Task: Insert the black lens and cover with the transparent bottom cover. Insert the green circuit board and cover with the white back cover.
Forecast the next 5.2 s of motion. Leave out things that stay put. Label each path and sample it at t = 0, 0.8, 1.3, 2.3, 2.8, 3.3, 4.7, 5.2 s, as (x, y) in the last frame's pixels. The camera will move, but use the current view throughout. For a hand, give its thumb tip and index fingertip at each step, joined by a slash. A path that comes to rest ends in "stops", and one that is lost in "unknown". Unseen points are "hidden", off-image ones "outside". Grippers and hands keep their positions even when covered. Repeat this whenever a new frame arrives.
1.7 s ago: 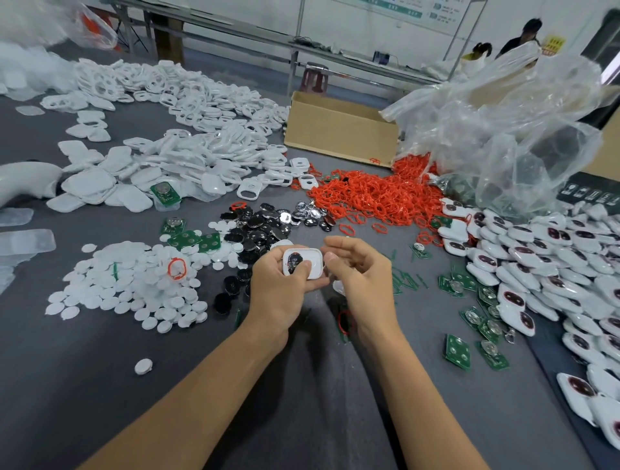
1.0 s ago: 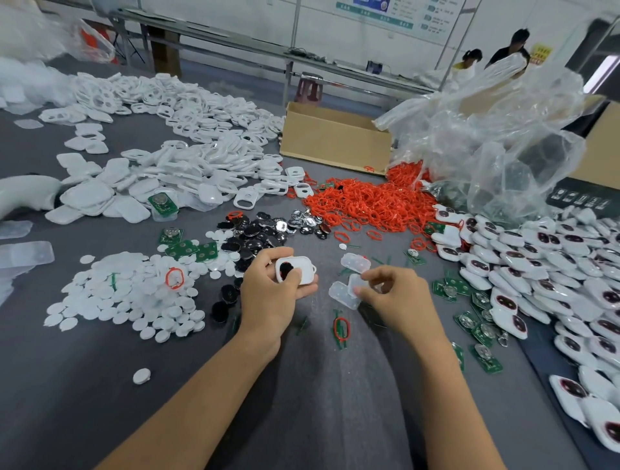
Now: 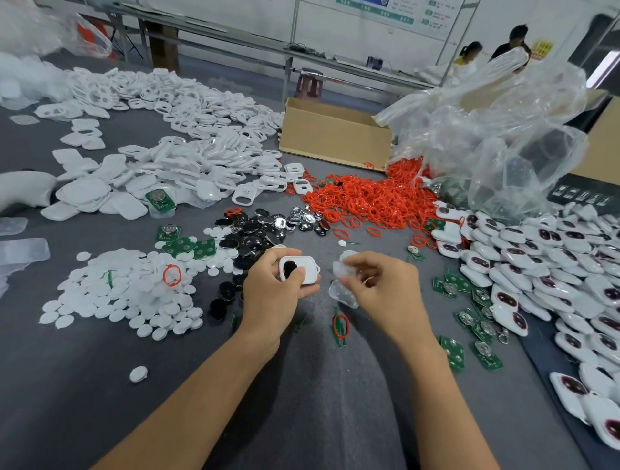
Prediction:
white casing with black lens: (299, 269) (294, 267) (294, 267) (319, 276) (323, 279) (322, 276) hidden hidden
transparent plastic cover: (344, 269) (331, 273) (338, 262) (342, 263) (324, 278) (322, 276) hidden hidden
left hand: (299, 272)/(304, 257) (294, 269)/(298, 253) (295, 269)/(298, 253) (338, 294)/(324, 264) (337, 300)/(329, 267) (334, 297)/(330, 264) unknown
right hand: (341, 274)/(340, 266) (342, 271)/(345, 270) (350, 261)/(348, 259) (353, 262)/(353, 248) (336, 273)/(331, 267) (336, 270)/(330, 252) (169, 244)/(152, 235) unknown

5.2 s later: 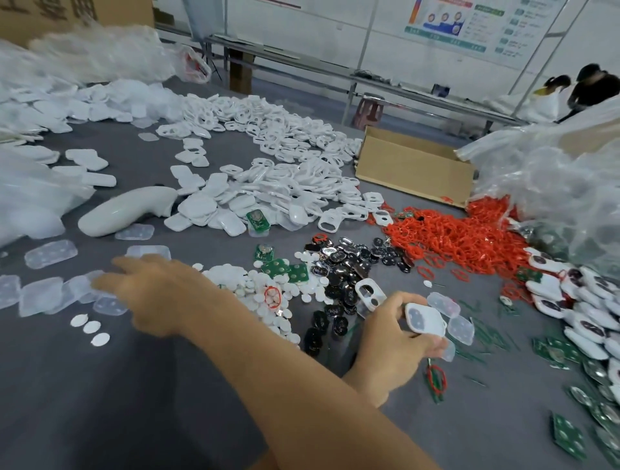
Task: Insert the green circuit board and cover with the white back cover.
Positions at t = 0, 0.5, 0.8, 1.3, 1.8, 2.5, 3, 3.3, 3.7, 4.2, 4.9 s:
green circuit board: (568, 435) (568, 435) (568, 435) (563, 422) (462, 310) (441, 304) (516, 344) (517, 340) hidden hidden (513, 326)
transparent plastic cover: (138, 294) (153, 298) stops

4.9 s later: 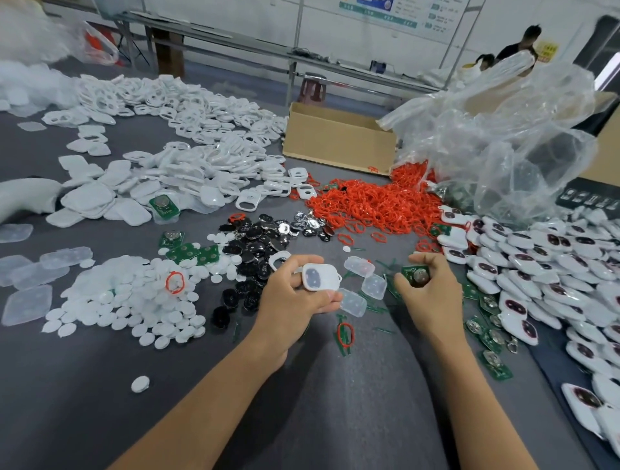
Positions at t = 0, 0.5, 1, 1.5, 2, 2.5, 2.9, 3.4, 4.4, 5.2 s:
green circuit board: (417, 276) (411, 275) (384, 266) (385, 281) (358, 294) (354, 294) (359, 285) (327, 279) stops
left hand: (333, 295)/(326, 265) (334, 297)/(327, 266) (334, 296)/(327, 264) (334, 296)/(327, 264) (335, 298)/(326, 265) (338, 298)/(329, 266) (340, 299)/(330, 266) (343, 303)/(336, 272) (340, 303)/(334, 272) (324, 276)/(334, 269)
right hand: (398, 276)/(408, 261) (388, 272)/(390, 259) (374, 279)/(373, 248) (384, 271)/(365, 265) (368, 300)/(347, 269) (358, 295)/(359, 293) (365, 284)/(368, 283) (339, 284)/(338, 275) (336, 284)/(334, 274) (334, 282)/(333, 274)

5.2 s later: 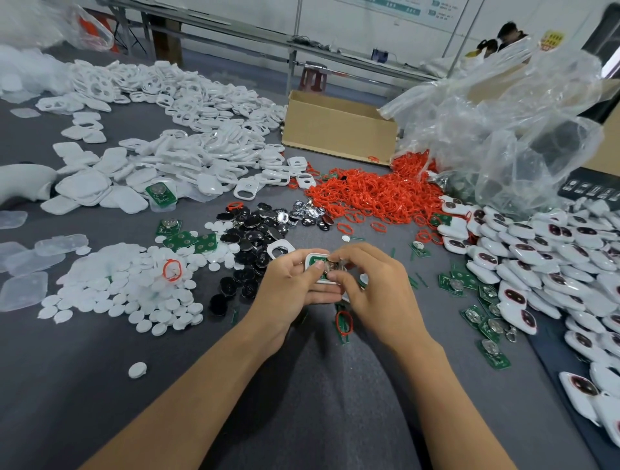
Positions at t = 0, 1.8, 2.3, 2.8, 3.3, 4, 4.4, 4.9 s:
white casing with black lens: (323, 267) hidden hidden hidden (322, 269) (321, 266) (332, 269) (335, 274)
green circuit board: (324, 266) hidden hidden hidden (324, 268) (323, 266) (334, 269) (337, 273)
white back cover: hidden hidden (122, 174) (264, 234) (352, 255) (370, 283) stops
left hand: (323, 264)/(333, 257) (319, 272)/(322, 270) unknown
right hand: (332, 270)/(331, 262) (222, 195)/(212, 197) (152, 192)/(146, 191) (272, 237)/(277, 231) (364, 236)/(352, 254) (362, 296)/(361, 269) (353, 270)/(349, 254) (349, 276)/(348, 269)

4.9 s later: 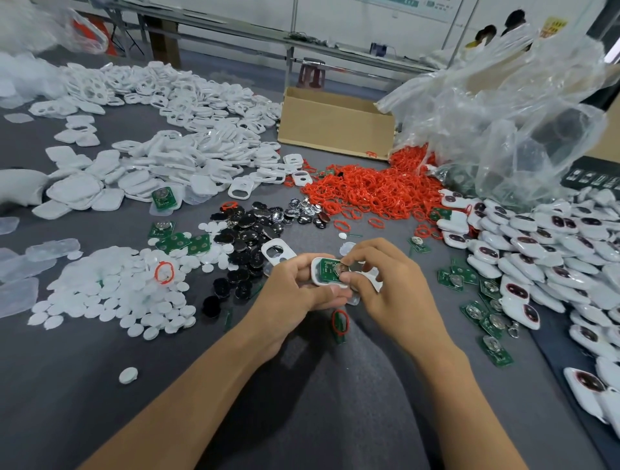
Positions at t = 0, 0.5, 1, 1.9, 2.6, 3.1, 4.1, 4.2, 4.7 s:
white back cover: (372, 280) (372, 280) (372, 280) (372, 280) (360, 281) (371, 277) (329, 280) stops
left hand: (345, 295)/(342, 265) (342, 296)/(341, 266) (343, 296)/(342, 266) (334, 288)/(333, 261) (334, 286)/(334, 259) (332, 287)/(331, 260) (322, 261)/(338, 270) (323, 265)/(338, 270) (320, 267)/(340, 266)
right hand: (344, 274)/(343, 267) (342, 276)/(340, 268) (340, 276)/(340, 267) (377, 269)/(371, 255) (355, 289)/(351, 265) (363, 285)/(371, 266) (324, 294)/(320, 259) (323, 298)/(322, 264) (334, 269)/(330, 267)

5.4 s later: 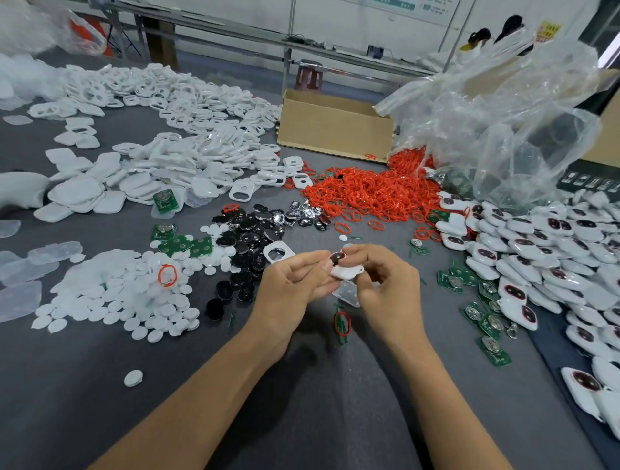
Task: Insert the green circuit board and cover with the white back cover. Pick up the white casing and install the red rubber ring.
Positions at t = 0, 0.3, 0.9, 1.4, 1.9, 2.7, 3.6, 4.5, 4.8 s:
white casing with black lens: (345, 266) (329, 264) (330, 268) (342, 251) (327, 265) (333, 267) (331, 264) (388, 262) hidden
white back cover: (346, 272) (329, 270) (329, 271) (344, 251) (327, 268) (333, 270) (331, 267) (388, 264) hidden
left hand: (329, 266)/(329, 251) (323, 270)/(328, 248) (322, 275)/(328, 247) (289, 238)/(301, 233) (312, 261)/(320, 246) (321, 271)/(331, 252) (319, 267)/(329, 248) (316, 262)/(323, 250) (314, 259)/(321, 251)
right hand: (359, 280)/(340, 265) (331, 272)/(330, 269) (325, 278)/(333, 259) (321, 272)/(333, 248) (315, 271)/(319, 267) (336, 276)/(327, 264) (334, 273)/(326, 262) (391, 269)/(382, 253) (541, 247)/(592, 222)

